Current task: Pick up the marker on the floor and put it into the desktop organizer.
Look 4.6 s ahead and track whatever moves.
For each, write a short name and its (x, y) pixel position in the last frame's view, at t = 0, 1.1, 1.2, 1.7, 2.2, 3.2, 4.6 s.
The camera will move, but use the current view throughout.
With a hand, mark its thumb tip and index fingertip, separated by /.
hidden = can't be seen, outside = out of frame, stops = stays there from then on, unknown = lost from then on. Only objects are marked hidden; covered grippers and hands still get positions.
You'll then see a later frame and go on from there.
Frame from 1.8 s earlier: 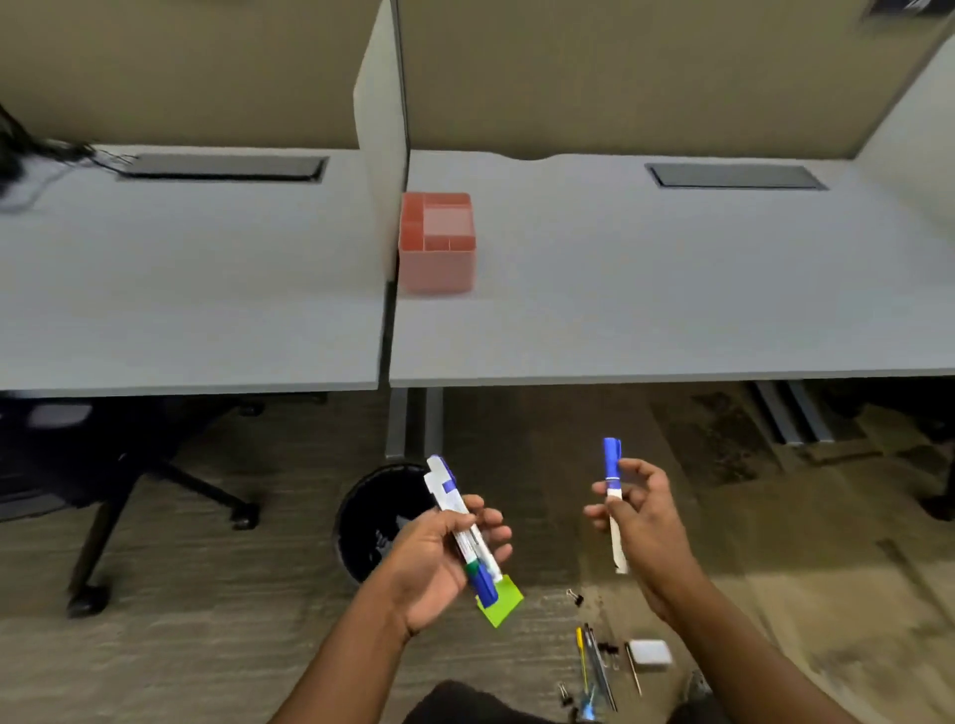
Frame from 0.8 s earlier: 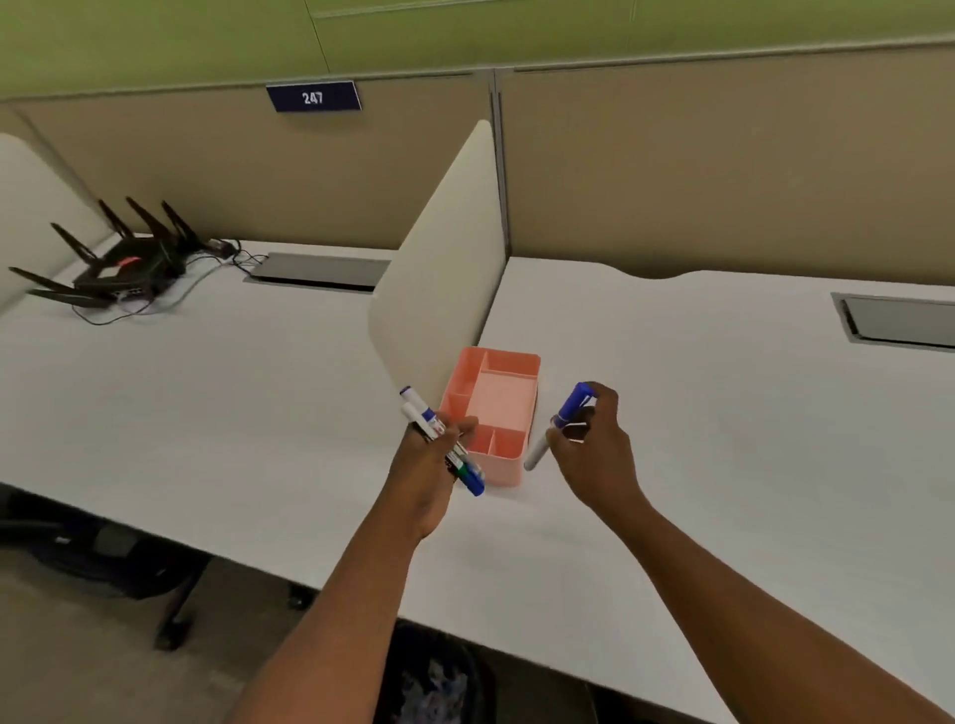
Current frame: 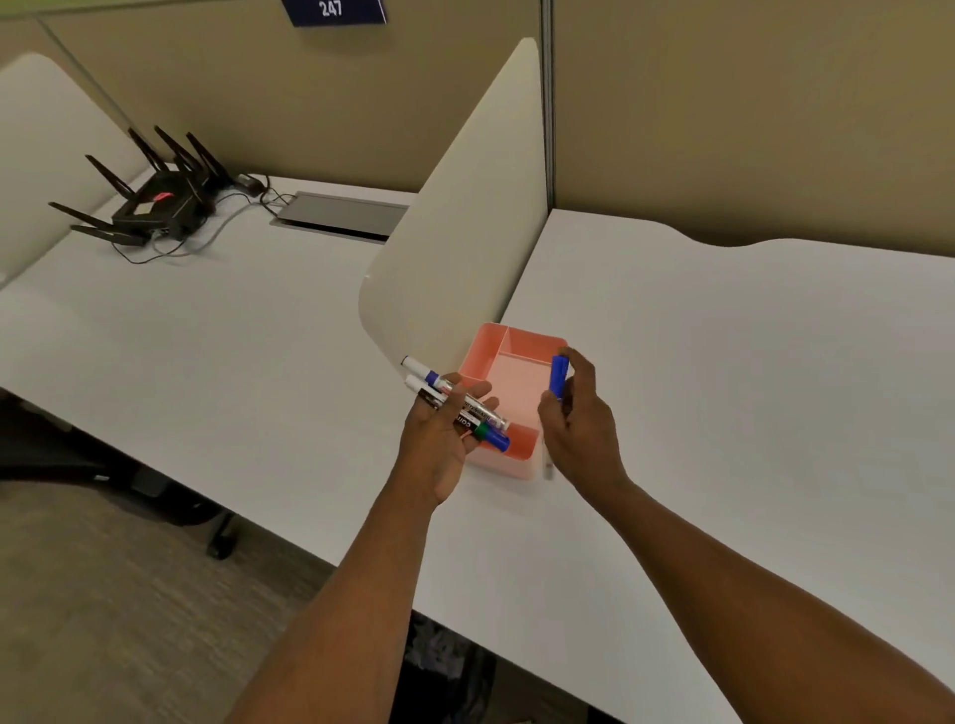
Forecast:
white marker with blue cap: (555, 397) (588, 430) (584, 443) (507, 394) (497, 407) (494, 420) (494, 420)
white marker with blue band: (454, 393) (508, 393) (505, 397) (474, 393) (482, 416) (465, 429) (465, 429)
markers with green and blue caps: (460, 415) (452, 420) (451, 410) (453, 373) (463, 409) (503, 400) (478, 428)
left hand: (466, 387)/(467, 379) (456, 374)/(465, 386) (458, 373)/(466, 378) (468, 357)/(471, 351) (476, 390)/(481, 384) (456, 419)/(448, 399) outside
right hand: (546, 391)/(562, 352) (553, 395)/(547, 394) (547, 404)/(544, 413) (504, 373)/(509, 371) (492, 401)/(500, 389) (520, 375)/(522, 360) outside

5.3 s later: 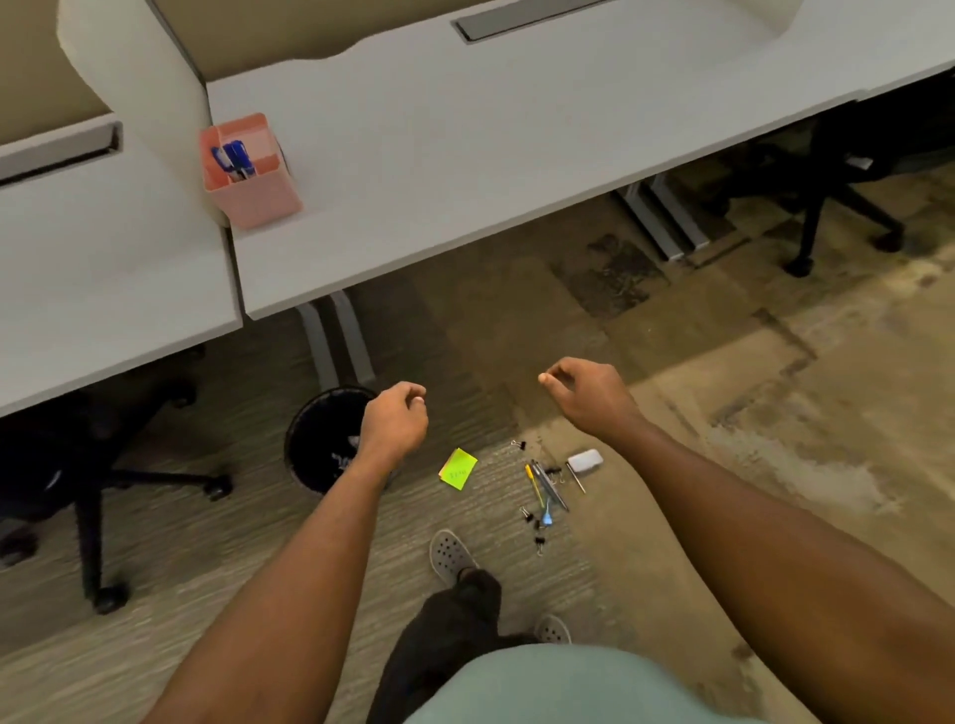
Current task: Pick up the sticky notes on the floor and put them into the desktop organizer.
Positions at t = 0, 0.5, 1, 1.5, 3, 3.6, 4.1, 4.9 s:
stack of colored sticky notes: (458, 469) (458, 469) (458, 469) (457, 468) (506, 429) (443, 353) (421, 363) (273, 298)
left hand: (413, 397)/(420, 391) (454, 407)/(460, 402) (469, 465)/(472, 463) (467, 476)/(449, 464) (497, 418)/(497, 422) (411, 350)/(420, 345) (387, 373)/(386, 363) (226, 290)/(244, 284)
right hand: (543, 374)/(549, 382) (579, 400)/(580, 409) (569, 450)/(569, 455) (564, 484)/(568, 488) (515, 417)/(518, 417) (466, 334)/(461, 342) (443, 340)/(438, 350) (286, 273)/(278, 280)

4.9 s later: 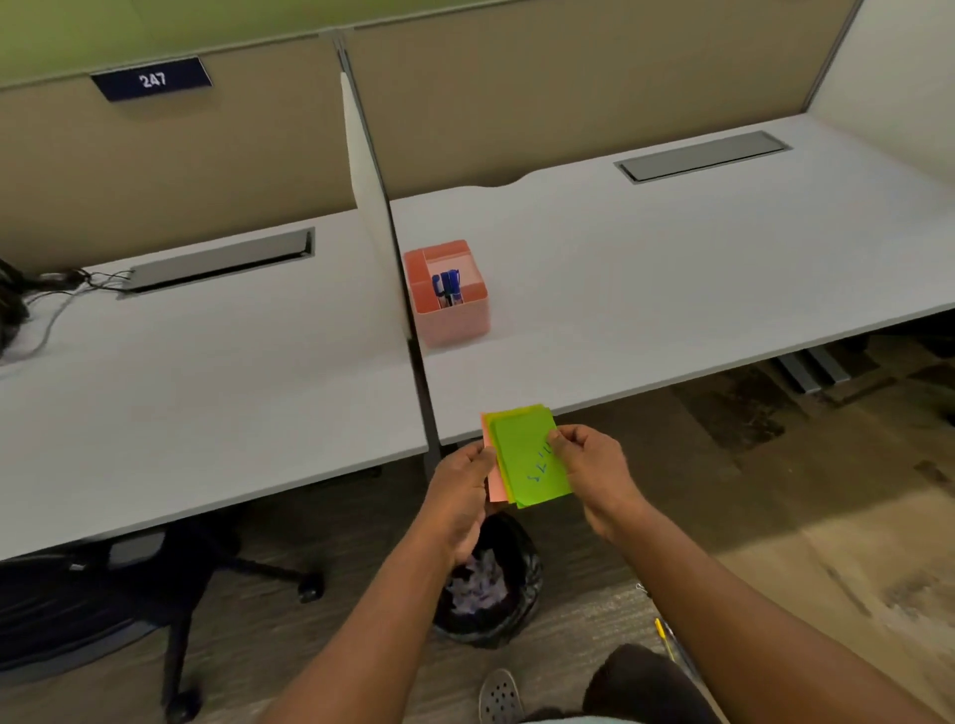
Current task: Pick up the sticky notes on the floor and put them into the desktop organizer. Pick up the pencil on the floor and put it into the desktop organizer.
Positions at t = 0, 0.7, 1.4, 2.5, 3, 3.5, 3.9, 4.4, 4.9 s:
stack of colored sticky notes: (525, 455) (467, 321) (420, 289) (420, 299) (420, 299) (420, 299) hidden hidden hidden
left hand: (495, 450)/(517, 447) (460, 318)/(458, 320) (424, 292)/(418, 300) (444, 403)/(444, 394) (552, 498)/(551, 492) (673, 563)/(676, 563) (739, 591)/(738, 592) (710, 613)/(714, 617) (654, 636)/(651, 637)
right hand: (550, 434)/(544, 442) (478, 306)/(476, 304) (482, 254)/(477, 253) (534, 398)/(542, 382) (676, 538)/(686, 528) (840, 644)/(834, 642) (908, 638)/(897, 642) (799, 631)/(801, 637) (697, 651)/(702, 654)

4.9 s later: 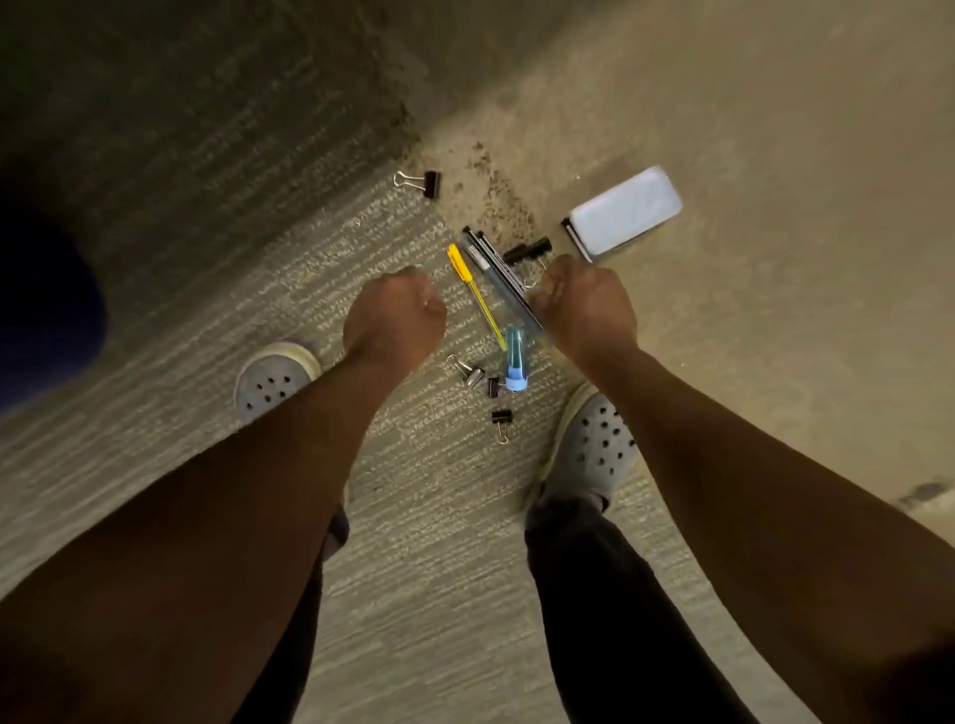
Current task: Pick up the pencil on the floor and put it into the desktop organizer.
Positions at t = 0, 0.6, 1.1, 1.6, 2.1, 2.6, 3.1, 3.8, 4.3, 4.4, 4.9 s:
yellow pen: (476, 294) (473, 290) (455, 277) (485, 295) (478, 303) (499, 282) (428, 295) (513, 312) (688, 313) (691, 313) (664, 349)
dark gray pen: (495, 285) (510, 265) (549, 273) (599, 300) (625, 276) (617, 280) (596, 302) (570, 297) (685, 361) (687, 363) (687, 373)
pair of long striped pencils: (506, 278) (506, 278) (506, 278) (506, 278) (519, 300) (516, 274) (441, 272) (435, 268) (598, 294) (595, 290) (421, 277)
short striped pencil: (577, 242) (577, 242) (577, 242) (577, 242) (577, 242) (577, 242) (577, 242) (583, 271) (587, 292) (577, 282) (451, 313)
left hand: (430, 299)/(429, 300) (493, 281)/(465, 294) (465, 279)/(458, 278) (477, 308)/(480, 290) (453, 307)/(474, 287) (474, 278)/(496, 253) (454, 295)/(471, 288) (477, 279)/(458, 296) (576, 276)/(589, 266) (566, 269)/(581, 257) (453, 292)/(466, 314)
right hand: (538, 293)/(549, 292) (520, 286)/(539, 278) (546, 295)/(558, 289) (596, 322)/(606, 320) (589, 278)/(585, 290) (609, 291)/(625, 295) (596, 297)/(590, 311) (548, 245)/(547, 259) (697, 308)/(684, 324) (697, 310)/(687, 327) (662, 325)/(654, 329)

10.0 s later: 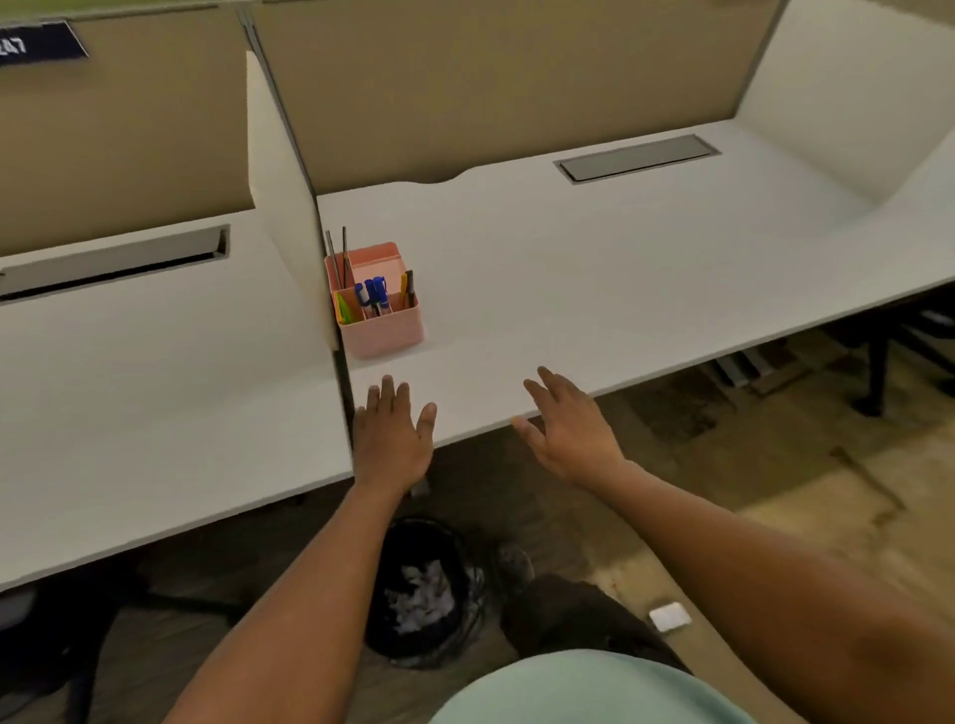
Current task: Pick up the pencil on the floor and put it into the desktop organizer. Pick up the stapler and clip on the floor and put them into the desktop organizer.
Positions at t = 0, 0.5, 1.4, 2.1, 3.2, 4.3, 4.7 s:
white stapler: (670, 616) (670, 616) (670, 616) (670, 616) (620, 612) (412, 378) (370, 289)
small translucent blue clip: hidden (623, 686) (623, 686) (618, 682) (689, 655) (479, 307) (417, 227)
left hand: (428, 405)/(401, 383) (558, 466)/(527, 433) (620, 648)/(609, 629) (604, 671)/(599, 655) (625, 622)/(623, 607) (390, 377)/(407, 376) (353, 284)/(360, 286)
right hand: (515, 418)/(530, 380) (660, 511)/(678, 466) (677, 653)/(679, 637) (628, 702)/(620, 678) (688, 669)/(695, 664) (488, 305)/(495, 290) (422, 220)/(421, 213)

